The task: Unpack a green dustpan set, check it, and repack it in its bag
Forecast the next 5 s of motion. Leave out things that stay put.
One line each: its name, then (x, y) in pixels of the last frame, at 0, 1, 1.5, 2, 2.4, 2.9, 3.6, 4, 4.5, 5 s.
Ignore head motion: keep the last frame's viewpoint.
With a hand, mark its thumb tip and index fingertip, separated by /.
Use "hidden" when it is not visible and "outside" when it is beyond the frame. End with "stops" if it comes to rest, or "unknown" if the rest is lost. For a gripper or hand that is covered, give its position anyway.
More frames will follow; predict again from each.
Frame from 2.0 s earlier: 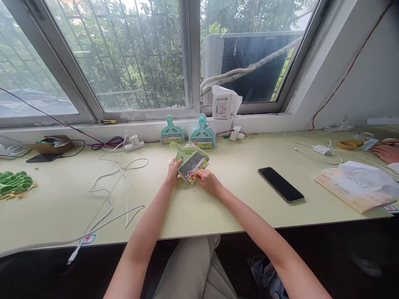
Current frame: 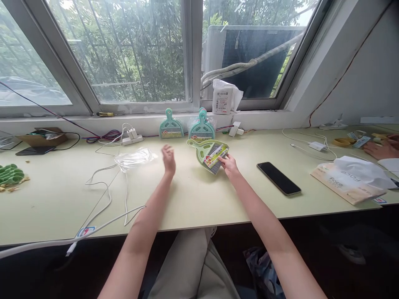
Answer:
green dustpan: (208, 154) (200, 162) (205, 173) (195, 166) (187, 168) (187, 168) (188, 170) (214, 166) (217, 166) (218, 165)
green hand brush with grey bristles: (209, 153) (201, 163) (206, 172) (238, 156) (225, 169) (228, 168) (236, 170) (222, 163) (218, 165) (218, 165)
colourful paper label: (216, 156) (261, 157) stops
left hand: (172, 150)/(169, 146) (192, 157)/(192, 158) (200, 161)/(203, 166) (185, 157)/(187, 159) (173, 155)/(177, 156) (163, 159)/(160, 144) (179, 161)/(178, 164) (202, 168)/(204, 169) (199, 167)/(199, 155) (201, 168)/(207, 166)
right hand: (218, 157)/(222, 152) (224, 150)/(218, 152) (209, 159)/(209, 165) (232, 147)/(225, 156) (231, 153)/(228, 158) (248, 150)/(240, 154) (230, 164)/(233, 163) (219, 160)/(220, 160) (214, 165)/(214, 163) (214, 166)/(212, 164)

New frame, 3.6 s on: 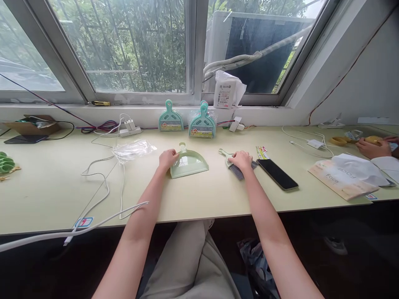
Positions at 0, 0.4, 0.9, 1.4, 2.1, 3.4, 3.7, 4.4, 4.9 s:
green dustpan: (188, 164) (214, 160) (217, 161) (218, 160) (216, 159) (214, 157) (215, 160) (208, 155) (193, 149)
green hand brush with grey bristles: (236, 164) (222, 158) (218, 159) (218, 159) (216, 157) (214, 154) (215, 158) (209, 155) (194, 150)
colourful paper label: (262, 153) (262, 153) (262, 153) (262, 153) (262, 153) (262, 153) (262, 153) (262, 153) (235, 148)
left hand: (178, 154)/(177, 157) (202, 161)/(203, 163) (199, 161)/(199, 149) (200, 162)/(207, 160) (195, 159)/(201, 159) (197, 162)/(201, 164) (197, 161)/(202, 163) (205, 158)/(198, 152) (190, 150)/(185, 145)
right hand: (230, 159)/(233, 158) (219, 155)/(220, 154) (213, 159)/(214, 157) (214, 160)/(211, 158) (221, 164)/(217, 157) (212, 160)/(207, 157) (212, 161)/(208, 156) (235, 145)/(235, 144) (242, 155)/(237, 154)

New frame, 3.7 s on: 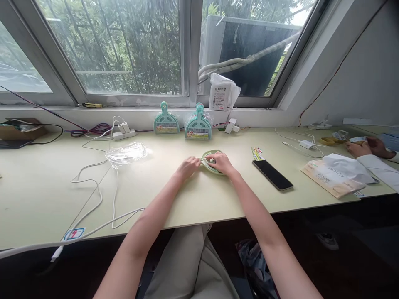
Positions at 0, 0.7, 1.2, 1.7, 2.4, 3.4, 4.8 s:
green dustpan: (212, 163) (205, 158) (190, 152) (189, 152) (198, 157) (199, 150) (198, 150)
green hand brush with grey bristles: (212, 160) (205, 158) (190, 153) (190, 153) (198, 157) (199, 150) (198, 150)
colourful paper label: (257, 154) (257, 154) (231, 151) (221, 158) (201, 163) (204, 157) (203, 157)
left hand: (194, 164)/(199, 166) (202, 161)/(194, 155) (186, 153)/(181, 148) (186, 153)/(181, 149) (193, 154)/(192, 152) (197, 158)/(193, 148) (197, 160)/(191, 151)
right hand: (209, 164)/(205, 159) (231, 148)/(231, 146) (238, 157)/(233, 156) (230, 158)/(231, 157) (209, 158)/(212, 157) (206, 158)/(207, 156) (206, 159)/(206, 155)

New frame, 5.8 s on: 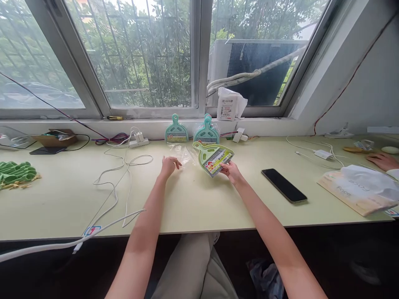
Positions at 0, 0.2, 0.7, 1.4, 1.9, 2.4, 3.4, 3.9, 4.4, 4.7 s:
green dustpan: (213, 157) (213, 159) (211, 161) (208, 167) (207, 164) (210, 157) (215, 150) (213, 152) stops
green hand brush with grey bristles: (213, 156) (213, 159) (211, 161) (208, 166) (207, 163) (210, 156) (215, 150) (213, 152) stops
colourful paper label: (218, 162) (218, 164) (216, 166) (215, 169) (212, 168) (214, 161) (220, 157) (218, 158) stops
clear plastic bag: (180, 155) (184, 157) (187, 165) (176, 153) (188, 152) (195, 145) (200, 140) (200, 140) (204, 144) (205, 144)
left hand: (174, 166)/(179, 170) (167, 158)/(175, 156) (183, 166)/(186, 170) (177, 160)/(177, 160) (195, 162)/(195, 162) (200, 159)/(193, 149) (204, 162)/(204, 152) (203, 160)/(201, 156) (207, 172)/(210, 158) (208, 163)/(210, 158)
right hand: (220, 164)/(222, 160) (220, 165)/(221, 161) (219, 167)/(219, 162) (217, 170)/(216, 165) (213, 168)/(213, 164) (216, 164)/(217, 160) (222, 160)/(223, 157) (220, 161)/(221, 158) (219, 161)/(220, 159) (217, 162)/(218, 160)

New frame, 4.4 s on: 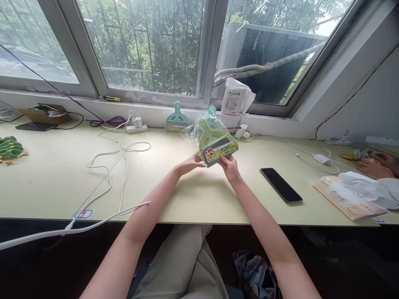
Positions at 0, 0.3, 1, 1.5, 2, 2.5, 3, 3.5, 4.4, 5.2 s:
clear plastic bag: (207, 135) (208, 136) (210, 137) (213, 140) stops
left hand: (207, 165)/(211, 151) (209, 156)/(211, 151) (207, 153)/(209, 150) (208, 158)/(207, 152) (209, 159)/(209, 152) (211, 160)/(210, 152) (208, 158)/(206, 151) stops
right hand: (220, 155)/(221, 152) (218, 156)/(219, 153) (219, 155)/(220, 152) (227, 151)/(228, 152) (229, 151)/(230, 153) (229, 151)/(229, 153) (217, 158)/(223, 150) (218, 158)/(224, 152) (219, 157)/(221, 153) (220, 157)/(221, 153)

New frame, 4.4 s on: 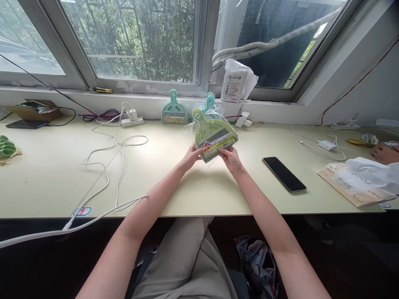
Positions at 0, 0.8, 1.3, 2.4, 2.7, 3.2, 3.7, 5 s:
green dustpan: (214, 135) (215, 136) (214, 136) (214, 135) (211, 137) (198, 146) (217, 134) (215, 135)
green hand brush with grey bristles: (214, 135) (215, 136) (214, 136) (214, 135) (211, 137) (198, 146) (217, 134) (215, 135)
colourful paper label: (218, 145) (218, 145) (218, 144) (217, 143) (215, 146) (206, 154) (220, 143) (218, 145)
clear plastic bag: (212, 131) (212, 132) (213, 132) (213, 135) (208, 136) (200, 146) (217, 136) (215, 135)
left hand: (207, 148)/(207, 142) (207, 148)/(206, 141) (207, 148)/(206, 141) (202, 140)/(210, 139) (178, 131)/(202, 132) (186, 132)/(206, 136) (199, 137)/(207, 139) (207, 151)/(205, 137)
right hand: (219, 148)/(221, 144) (219, 148)/(221, 144) (219, 147)/(220, 143) (218, 148)/(221, 144) (216, 149)/(218, 146) (210, 157)/(208, 150) (220, 147)/(223, 145) (219, 148)/(221, 144)

